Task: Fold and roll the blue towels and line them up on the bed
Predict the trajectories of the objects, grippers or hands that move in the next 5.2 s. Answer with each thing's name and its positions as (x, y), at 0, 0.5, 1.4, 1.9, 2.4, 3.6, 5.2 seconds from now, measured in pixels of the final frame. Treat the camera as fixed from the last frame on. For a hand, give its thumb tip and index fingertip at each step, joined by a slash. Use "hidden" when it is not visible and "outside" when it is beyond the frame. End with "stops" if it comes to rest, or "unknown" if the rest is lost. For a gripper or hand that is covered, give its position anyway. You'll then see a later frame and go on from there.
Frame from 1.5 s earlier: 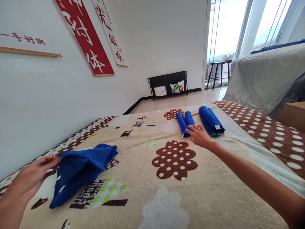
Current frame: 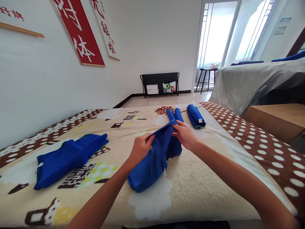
blue towel: (155, 156) (163, 153) (155, 154) (155, 155) (155, 145) (152, 141) (170, 158)
left hand: (157, 136)/(158, 137) (147, 133)/(145, 132) (104, 145)/(102, 145) unknown
right hand: (170, 123)/(171, 126) (180, 122)/(181, 124) (215, 154)/(211, 149) (230, 154)/(229, 153) (236, 125)/(234, 123) (238, 117)/(240, 116) (260, 167)/(257, 166)

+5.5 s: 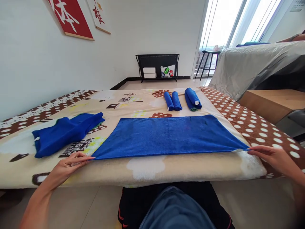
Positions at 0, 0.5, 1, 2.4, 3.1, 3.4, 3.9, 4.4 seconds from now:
left hand: (88, 163)/(93, 158) (86, 169)/(92, 163) (81, 159)/(89, 163) (147, 140)/(148, 130) unknown
right hand: (252, 153)/(249, 151) (253, 160)/(249, 159) (252, 153)/(253, 152) (186, 138)/(184, 130) (217, 131)/(216, 127) (171, 128)/(170, 122) (208, 122)/(210, 118) (166, 123)/(164, 120)

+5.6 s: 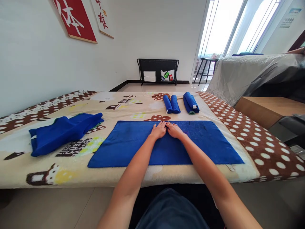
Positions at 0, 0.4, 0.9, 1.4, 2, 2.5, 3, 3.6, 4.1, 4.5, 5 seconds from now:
left hand: (165, 129)/(164, 124) (146, 128)/(144, 123) (144, 127)/(143, 121) (122, 153)/(123, 142) (124, 149)/(124, 139) (139, 143)/(139, 134) (130, 136)/(126, 130) (124, 127)/(122, 122) (155, 128)/(154, 122) (127, 122)/(124, 118) (172, 125)/(171, 121)
right hand: (167, 128)/(166, 124) (188, 127)/(189, 122) (193, 129)/(194, 123) (209, 148)/(205, 140) (211, 146)/(209, 138) (193, 143)/(191, 134) (205, 134)/(207, 129) (204, 127)/(206, 123) (177, 127)/(177, 123) (205, 126)/(207, 121) (161, 179)/(157, 164)

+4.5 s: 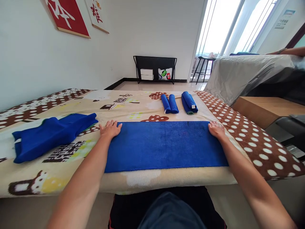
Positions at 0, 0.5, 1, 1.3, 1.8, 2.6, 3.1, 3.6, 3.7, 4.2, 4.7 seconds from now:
blue towel: (161, 145) (161, 145) (162, 144) (162, 144) (174, 132) (170, 87) (163, 88) (163, 90) (163, 90) (165, 94) (162, 89)
left hand: (123, 124)/(120, 119) (170, 127)/(169, 122) (169, 122)/(167, 119) (169, 121)/(167, 118) (167, 99)/(165, 99) (115, 31)/(104, 31) (114, 47)/(108, 38) (115, 51)/(107, 42) (115, 52)/(107, 46) (114, 56)/(110, 58) (102, 38)/(96, 47)
right hand: (203, 127)/(206, 122) (160, 186)/(155, 169) (175, 173)/(168, 166) (175, 171)/(168, 166) (194, 157)/(191, 151) (231, 31)/(249, 21) (211, 45)/(220, 39) (211, 50)/(214, 50) (211, 49)/(213, 53) (214, 54)/(216, 69) (221, 43)/(224, 61)

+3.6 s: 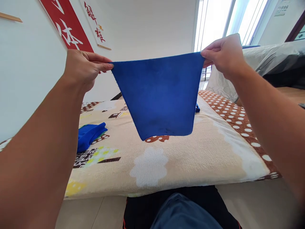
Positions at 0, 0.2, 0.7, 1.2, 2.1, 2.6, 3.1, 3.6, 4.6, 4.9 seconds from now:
blue towel: (161, 95) (161, 95) (163, 98) (160, 94) (162, 118) (167, 149) (169, 152) stops
left hand: (117, 69)/(109, 62) (117, 69)/(110, 65) (116, 73)/(113, 75) (106, 61)/(102, 69) (128, 128)/(127, 129) (132, 183)/(136, 183) (143, 182)/(145, 182) (159, 168)/(160, 156) (157, 134)/(155, 128) (152, 130)/(150, 126)
right hand: (199, 55)/(201, 55) (198, 54)/(201, 57) (203, 58)/(206, 71) (205, 48)/(211, 64) (201, 118)/(202, 124) (212, 170)/(207, 173) (204, 167)/(200, 165) (181, 165)/(176, 158) (176, 131)/(176, 125) (181, 127)/(181, 122)

